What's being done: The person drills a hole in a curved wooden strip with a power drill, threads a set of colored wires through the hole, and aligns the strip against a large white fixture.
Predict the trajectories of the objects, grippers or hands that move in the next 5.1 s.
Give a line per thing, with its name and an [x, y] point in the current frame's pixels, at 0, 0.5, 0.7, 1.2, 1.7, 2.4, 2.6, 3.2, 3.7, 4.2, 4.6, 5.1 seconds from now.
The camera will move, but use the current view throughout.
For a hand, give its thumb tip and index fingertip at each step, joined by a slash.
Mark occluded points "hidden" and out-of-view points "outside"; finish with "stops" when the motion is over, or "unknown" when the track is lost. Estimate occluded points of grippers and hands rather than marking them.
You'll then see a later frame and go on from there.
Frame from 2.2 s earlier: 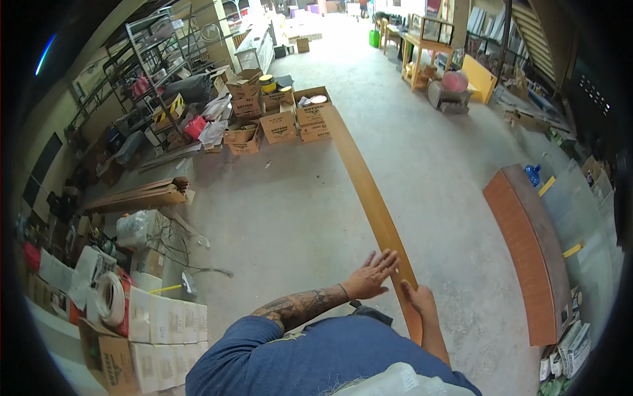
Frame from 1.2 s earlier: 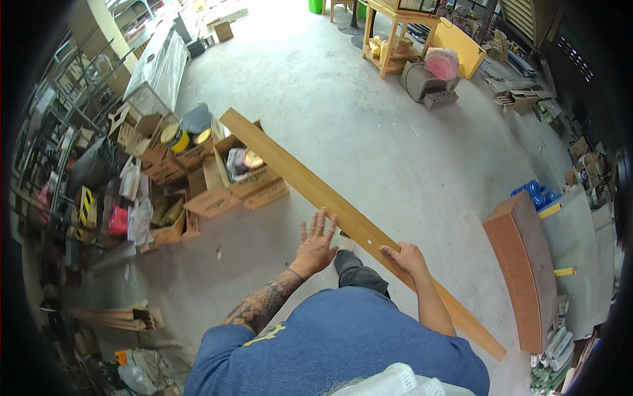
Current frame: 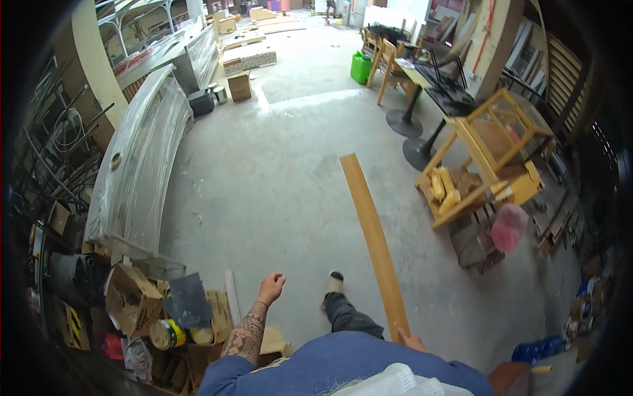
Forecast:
long thin wooden strip: [392, 297] [367, 190] [358, 155] [349, 124] [342, 90] [333, 57] [333, 53] [342, 29] [355, 18] [369, 16] [376, 13] [382, 13]
left hand: [283, 280]/[279, 279] [269, 269]/[266, 278] [268, 233]/[265, 242] [283, 106]/[282, 110] [273, 104]/[272, 110] [285, 56]/[284, 59] [290, 54]/[289, 56] [293, 50]/[290, 52] [311, 35]/[309, 37] [322, 33]/[321, 35] [326, 31]/[324, 32] [352, 22]/[352, 23]
right hand: [398, 330]/[404, 336] [372, 201]/[378, 216] [362, 161]/[370, 180] [353, 130]/[360, 146] [344, 90]/[352, 102] [336, 55]/[339, 64] [336, 52]/[339, 60] [337, 32]/[346, 30] [349, 21]/[357, 20] [364, 17]/[370, 18] [371, 14]/[376, 16] [377, 13]/[382, 15]

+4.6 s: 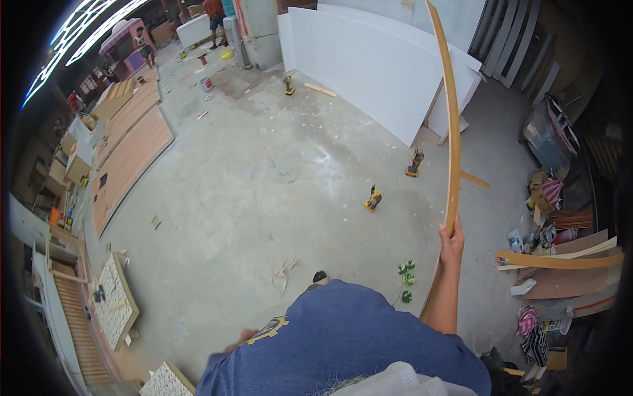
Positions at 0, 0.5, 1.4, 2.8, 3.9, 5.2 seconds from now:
long thin wooden strip: [453, 196] [422, 108] [383, 27] [366, 7] [368, 6] [345, 1]
bundle of colored wires: hidden hidden hidden [333, 31] [345, 16] [340, 6]
left hand: [263, 323]/[261, 330] [291, 158]/[289, 160] [281, 91]/[279, 95] [338, 30]/[334, 31] [342, 15]/[342, 17] [333, 4]/[331, 7]
right hand: [437, 225]/[454, 210] [414, 128]/[427, 122] [378, 33]/[389, 32] [365, 4]/[375, 7] [366, 6]/[374, 12] outside/[347, 6]

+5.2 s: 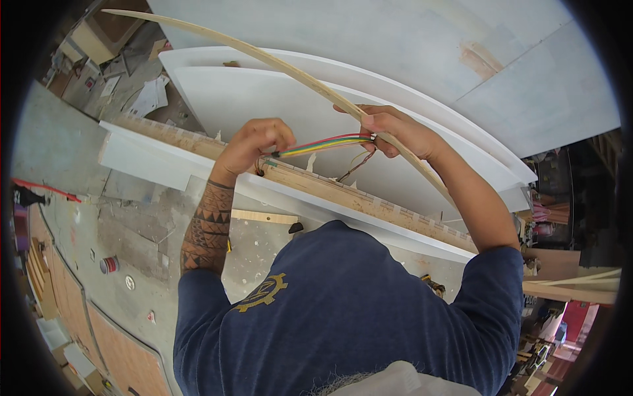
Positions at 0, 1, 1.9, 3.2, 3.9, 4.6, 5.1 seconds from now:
long thin wooden strip: [334, 98] [401, 81] [425, 17] [541, 124] [556, 112] [540, 132] [524, 144]
bundle of colored wires: [324, 144] [308, 74] [300, 24] [516, 111] [464, 53] [484, 87] [500, 132]
left hand: [281, 134]/[279, 146] [183, 60]/[196, 63] [400, 80]/[382, 49] [303, 86]/[293, 67] [314, 84]/[325, 95] [176, 91]/[185, 91] [122, 97]/[133, 93]
right hand: [359, 117]/[341, 112] [437, 116]/[388, 104] [479, 72]/[418, 57] [578, 121]/[497, 66] [559, 180]/[513, 113] [547, 187]/[511, 134] [541, 195]/[501, 151]

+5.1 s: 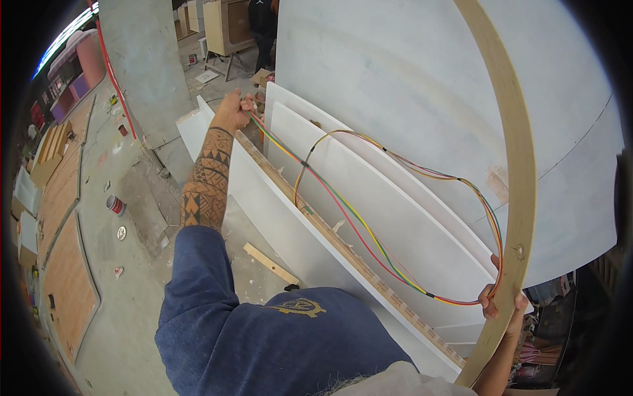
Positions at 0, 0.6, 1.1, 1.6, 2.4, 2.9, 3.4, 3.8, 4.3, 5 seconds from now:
long thin wooden strip: [517, 251] [506, 256] [489, 212] [488, 159] [445, 137] [441, 133] [429, 140] [423, 138] [423, 137] [417, 144]
bundle of colored wires: [494, 233] [489, 243] [402, 254] [358, 221] [352, 214] [346, 205] [348, 202] [348, 201] [348, 199] [339, 196]
left hand: [238, 91]/[247, 95] [206, 114]/[218, 120] [201, 55]/[221, 48] [421, 151]/[422, 138] [403, 153]/[410, 144] [390, 145]/[395, 136] [400, 144]/[404, 136] [397, 144]/[401, 134] [398, 150]/[405, 134] [404, 143]/[407, 138]
right hand: [522, 293]/[497, 260] [510, 296]/[490, 261] [504, 247]/[478, 231] [511, 198]/[460, 189] [477, 174]/[413, 172] [472, 174]/[409, 169] [455, 175]/[402, 173] [452, 172]/[396, 173] [449, 169]/[399, 171] [436, 178]/[402, 175]

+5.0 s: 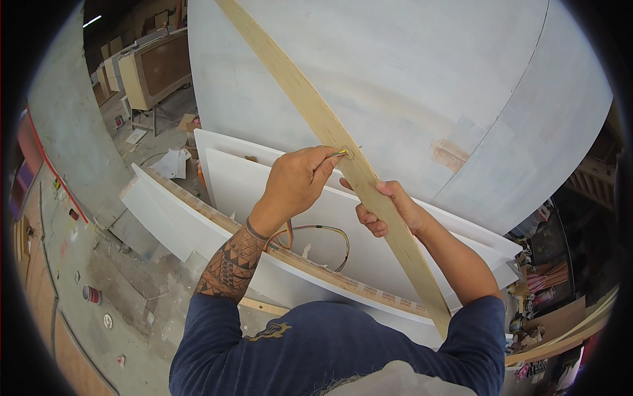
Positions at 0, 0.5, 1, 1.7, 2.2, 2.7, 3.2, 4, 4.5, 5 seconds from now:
long thin wooden strip: [348, 153] [350, 153] [347, 150] [344, 151] [348, 148] [337, 158] [347, 150] [326, 169] [332, 162] [333, 181]
bundle of colored wires: [291, 230] [296, 233] [308, 233] [293, 231] [313, 233] [308, 230] [320, 227] [314, 227] [319, 226] [325, 230]
left hand: [335, 159]/[337, 152] [337, 157]/[337, 149] [341, 153]/[346, 156] [343, 154]/[331, 161] [326, 181]/[334, 178] [331, 161]/[331, 161] [322, 191]/[330, 189] [320, 175]/[324, 182] [321, 196]/[327, 198] [310, 190]/[299, 185]
right hand: [376, 179]/[343, 186] [379, 178]/[344, 187] [375, 177]/[343, 188] [370, 178]/[349, 199] [369, 183]/[356, 188] [360, 197]/[351, 185] [370, 192]/[370, 165] [362, 208]/[350, 165] [368, 203]/[357, 155] [367, 215]/[361, 165]

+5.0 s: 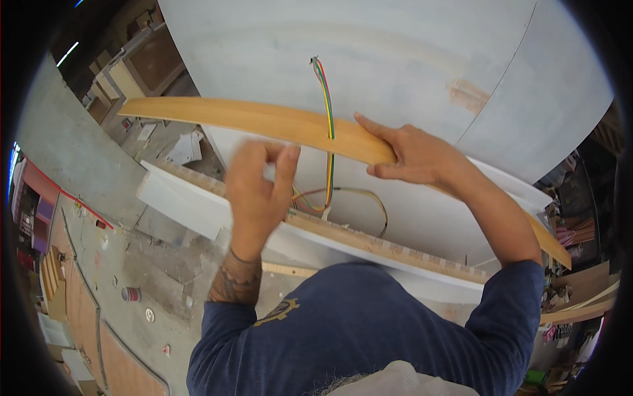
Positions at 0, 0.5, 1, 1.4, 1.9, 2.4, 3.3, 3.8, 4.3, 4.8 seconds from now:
long thin wooden strip: [331, 136] [305, 134] outside [298, 16] [299, 103] [310, 136] [311, 198] [296, 154] [271, 162] [276, 154]
bundle of colored wires: [328, 193] [315, 191] [308, 187] [299, 182] [291, 134] [288, 113] [245, 128] [247, 100] [237, 128] [95, 81]
left hand: [304, 150]/[292, 148] [311, 1]/[313, 27] unknown
right hand: [375, 170]/[362, 113] [352, 173]/[341, 116] [354, 72]/outside [378, 93]/[359, 29] [368, 158]/[346, 82] [375, 177]/[350, 103] [356, 213]/[339, 159] [343, 192]/[329, 133] [319, 200]/[306, 138] [325, 193]/[308, 131]

